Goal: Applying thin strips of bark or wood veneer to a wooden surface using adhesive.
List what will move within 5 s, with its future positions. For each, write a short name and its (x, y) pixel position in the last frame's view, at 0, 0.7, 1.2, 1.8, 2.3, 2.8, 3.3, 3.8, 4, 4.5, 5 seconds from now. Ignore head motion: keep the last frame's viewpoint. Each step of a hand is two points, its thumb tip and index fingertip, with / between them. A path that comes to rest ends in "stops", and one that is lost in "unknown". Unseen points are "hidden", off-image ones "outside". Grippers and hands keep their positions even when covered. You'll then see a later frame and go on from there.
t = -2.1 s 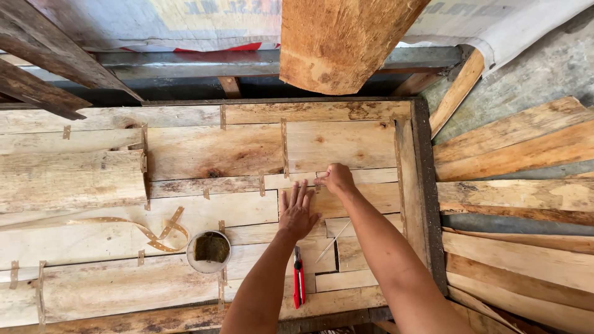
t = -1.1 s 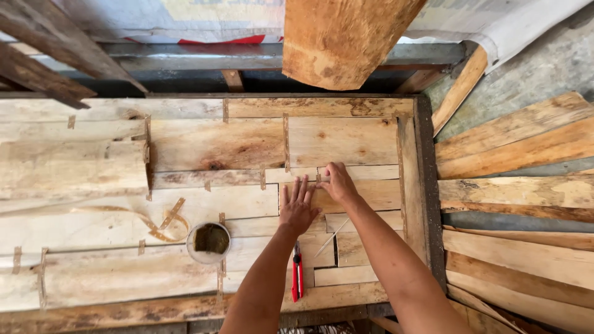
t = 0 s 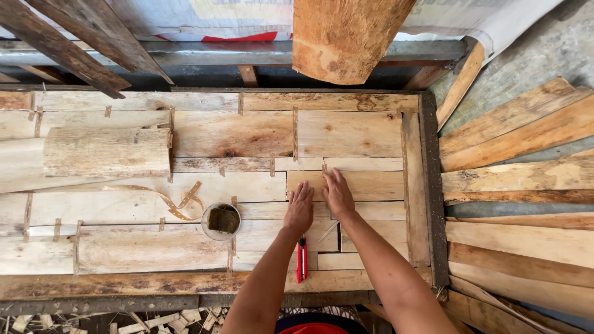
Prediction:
long curled brown paper tape: (153, 191) (153, 191) (153, 191) (131, 194) (120, 193) (122, 187) (119, 193) (130, 190) stops
perforated brown tape strip: hidden hidden hidden hidden hidden hidden hidden (182, 196) (203, 206) (232, 209) (231, 220)
left hand: (310, 205)/(312, 186) (294, 212)/(295, 195) (197, 207)/(195, 208) (175, 204)/(179, 198) (175, 209)/(180, 208) (177, 209)/(181, 211) (180, 211)/(180, 204) (169, 199)/(164, 185) (189, 200)/(194, 193) (218, 215)/(222, 227) (227, 230)/(233, 235)
right hand: (323, 189)/(325, 172) (283, 177)/(286, 176) (237, 212)/(241, 203) (224, 202)/(227, 193) (197, 205)/(200, 190) (191, 200)/(189, 188) (190, 198)/(195, 177) (195, 195)/(187, 190) (202, 204)/(198, 200) (225, 211)/(223, 208) (231, 207)/(236, 205)

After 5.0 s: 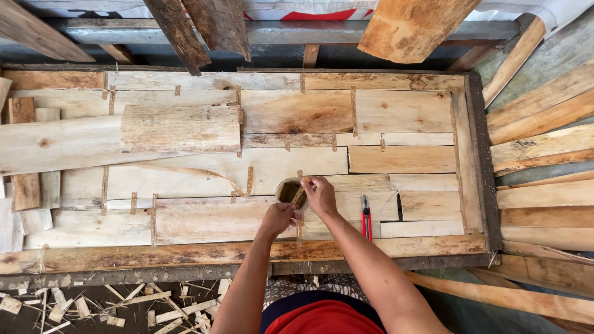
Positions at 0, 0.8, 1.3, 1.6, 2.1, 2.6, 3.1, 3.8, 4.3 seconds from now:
perforated brown tape strip: (299, 195) (297, 198) (297, 219) (302, 193) (341, 180) (368, 173) (388, 166) (387, 156) (384, 155)
left hand: (294, 206)/(298, 210) (294, 206)/(296, 220) (291, 226)/(291, 238) (296, 208)/(299, 219) (336, 190)/(337, 201) (362, 190)/(360, 198) (384, 185)/(383, 194) (390, 174)/(392, 183) (389, 171)/(392, 182)
right hand: (302, 181)/(305, 180) (295, 195)/(312, 186) (296, 190)/(313, 185) (315, 170)/(317, 175) (344, 174)/(352, 156) (375, 156)/(377, 154) (393, 149)/(395, 148) (388, 134)/(390, 133) (383, 131)/(386, 132)

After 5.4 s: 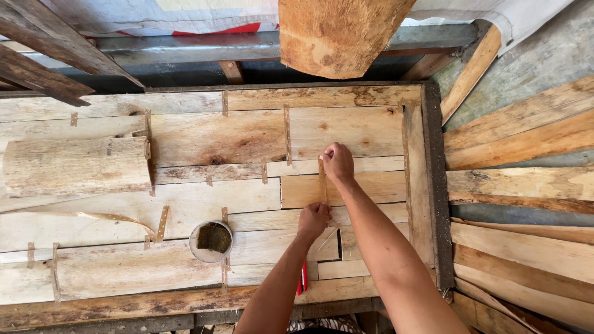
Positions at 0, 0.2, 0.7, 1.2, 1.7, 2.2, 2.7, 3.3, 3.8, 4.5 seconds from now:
left hand: (325, 202)/(330, 213) (326, 202)/(330, 213) (326, 202)/(330, 213) (325, 201)/(329, 212) (348, 215)/(345, 213) (315, 188)/(313, 185) (314, 188)/(313, 184) (315, 187)/(313, 184) (316, 190)/(314, 187) (309, 220)/(306, 218)
right hand: (321, 155)/(328, 154) (321, 154)/(329, 154) (318, 157)/(328, 153) (319, 166)/(327, 153) (320, 167)/(331, 150) (323, 165)/(336, 150) (326, 162)/(339, 154) (324, 155)/(339, 153) (329, 160)/(335, 153) (321, 200)/(318, 194)

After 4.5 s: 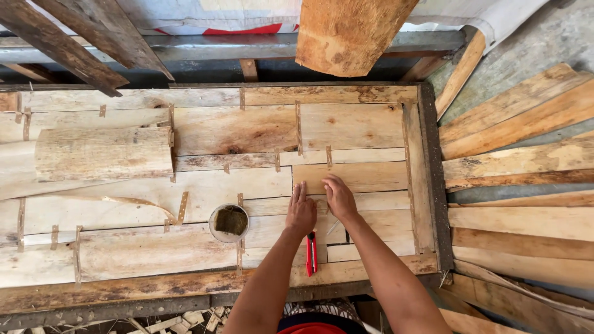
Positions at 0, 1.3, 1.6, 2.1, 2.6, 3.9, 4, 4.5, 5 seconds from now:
perforated brown tape strip: hidden (234, 220) (234, 233) (242, 224) (246, 217) stops
left hand: (315, 205)/(312, 204) (234, 224)/(240, 230) (243, 233)/(247, 238) (238, 237)/(241, 243) (242, 226)/(242, 233) (239, 229)/(238, 233) (238, 230)/(237, 232) stops
right hand: (326, 185)/(323, 179) (254, 232)/(255, 223) (246, 230)/(247, 231) (247, 219)/(249, 220) (238, 222)/(257, 213) stops

